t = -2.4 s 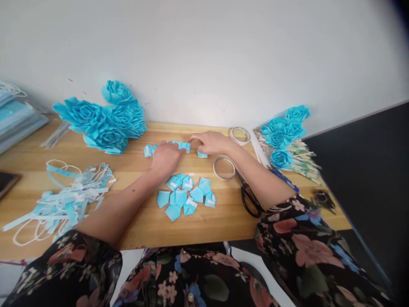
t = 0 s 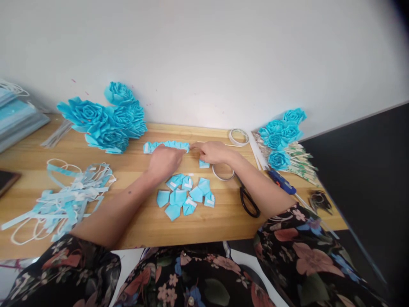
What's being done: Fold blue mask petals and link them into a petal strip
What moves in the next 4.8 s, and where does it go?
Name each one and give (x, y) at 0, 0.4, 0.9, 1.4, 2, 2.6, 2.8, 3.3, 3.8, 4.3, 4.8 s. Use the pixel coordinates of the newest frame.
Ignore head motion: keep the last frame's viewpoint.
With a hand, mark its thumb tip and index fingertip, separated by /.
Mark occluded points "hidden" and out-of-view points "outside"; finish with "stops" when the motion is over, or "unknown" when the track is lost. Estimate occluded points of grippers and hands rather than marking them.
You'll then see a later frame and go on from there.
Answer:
folded blue mask petal: (204, 163) (204, 164) (207, 160) (197, 166) (186, 148) (187, 150) (189, 150) (191, 150) (190, 164) stops
linked blue petal strip: (166, 146) (166, 146) (158, 149) stops
left hand: (178, 154)/(182, 153) (179, 156)/(179, 157) (181, 149)/(186, 147) (199, 162)/(192, 165) (186, 145)/(182, 149) (184, 147)/(184, 148) (185, 147)/(185, 149) (188, 149)/(184, 151) (194, 158)/(188, 159) (197, 163)/(191, 163) (194, 160)/(189, 160)
right hand: (202, 156)/(190, 148) (203, 157)/(190, 149) (209, 152)/(196, 142) (198, 156)/(186, 141) (202, 143)/(199, 136) (199, 150)/(199, 151) (198, 152)/(198, 155) (198, 153)/(201, 149) (200, 163)/(194, 158) (198, 167)/(196, 167) (201, 167)/(198, 164)

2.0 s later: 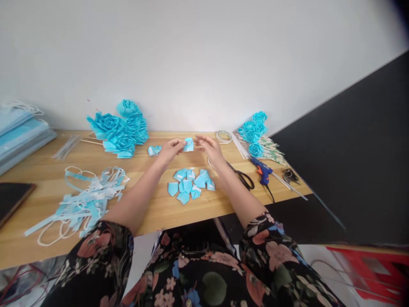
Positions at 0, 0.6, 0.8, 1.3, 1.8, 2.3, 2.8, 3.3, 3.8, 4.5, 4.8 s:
folded blue mask petal: (189, 145) (188, 147) (190, 147) (192, 147) (193, 157) stops
left hand: (189, 141)/(185, 147) (186, 144)/(185, 147) (187, 145)/(186, 147) (190, 146)/(186, 148) (196, 151)/(190, 154) (199, 154)/(193, 157) (196, 152)/(191, 155) (198, 152)/(192, 155) (196, 151)/(192, 154) (197, 152)/(196, 156) (196, 151)/(196, 155)
right hand: (200, 140)/(195, 137) (198, 145)/(198, 147) (198, 146)/(198, 150) (197, 148)/(199, 146) (201, 154)/(196, 152) (199, 158)/(198, 159) (203, 156)/(200, 154) (197, 158)/(194, 154) stops

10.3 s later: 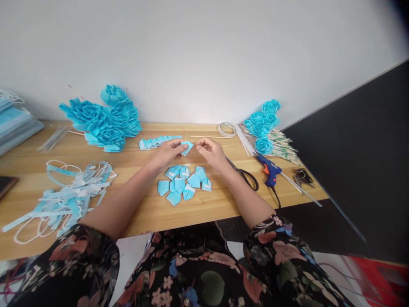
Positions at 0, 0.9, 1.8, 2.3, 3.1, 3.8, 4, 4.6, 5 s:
folded blue mask petal: (187, 148) (192, 145) (193, 144) (189, 141) stops
black-handled scissors: (245, 177) (245, 177) (245, 177) (245, 177) (242, 171) (209, 167) stops
right hand: (197, 147)/(197, 148) (197, 148)/(200, 150) (196, 147)/(201, 153) (219, 136)/(214, 136) (237, 169)/(231, 158) (200, 165)/(199, 174) (199, 164)/(195, 166) stops

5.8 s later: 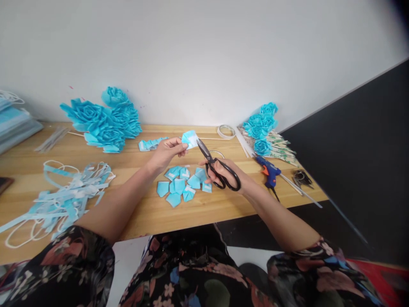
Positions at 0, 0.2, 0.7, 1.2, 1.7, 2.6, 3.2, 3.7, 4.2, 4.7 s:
folded blue mask petal: (190, 139) (189, 142) (194, 141) (195, 140) (190, 143) (194, 149) (190, 150) (189, 149) (194, 151) (196, 151)
black-handled scissors: (215, 165) (221, 167) (236, 168) stops
right hand: (212, 161)/(198, 166) (227, 162)/(202, 172) (237, 169)/(238, 156) (194, 149)/(194, 131) (191, 149)/(189, 133) (203, 140)/(200, 141) (196, 149)/(195, 149) (195, 151)/(193, 151) (194, 151)/(195, 131) (196, 149)/(195, 135)

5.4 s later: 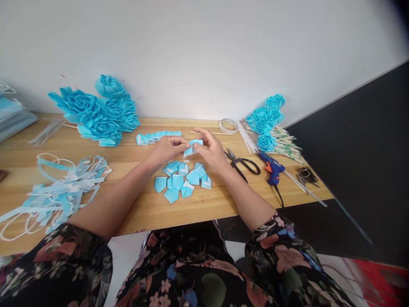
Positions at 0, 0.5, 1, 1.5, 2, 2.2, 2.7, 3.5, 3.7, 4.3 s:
folded blue mask petal: (193, 148) (190, 139) (189, 139) (187, 138) (188, 136) (186, 133) (189, 133) (190, 133) (190, 133) (193, 145)
left hand: (194, 145)/(188, 150) (190, 138)/(185, 142) (190, 137)/(186, 140) (185, 135)/(183, 142) (185, 135)/(183, 143) (184, 133)/(181, 141) (188, 136)/(186, 143) (187, 137)/(187, 145) (191, 138)/(188, 146) (192, 146)/(187, 151)
right hand: (194, 145)/(193, 130) (200, 139)/(201, 129) (191, 142)/(192, 143) (194, 142)/(192, 142) (193, 143)/(192, 142) (195, 144)/(191, 136) (193, 142)/(192, 142) (196, 139)/(198, 140) (196, 139)/(198, 141) (197, 138)/(199, 131)

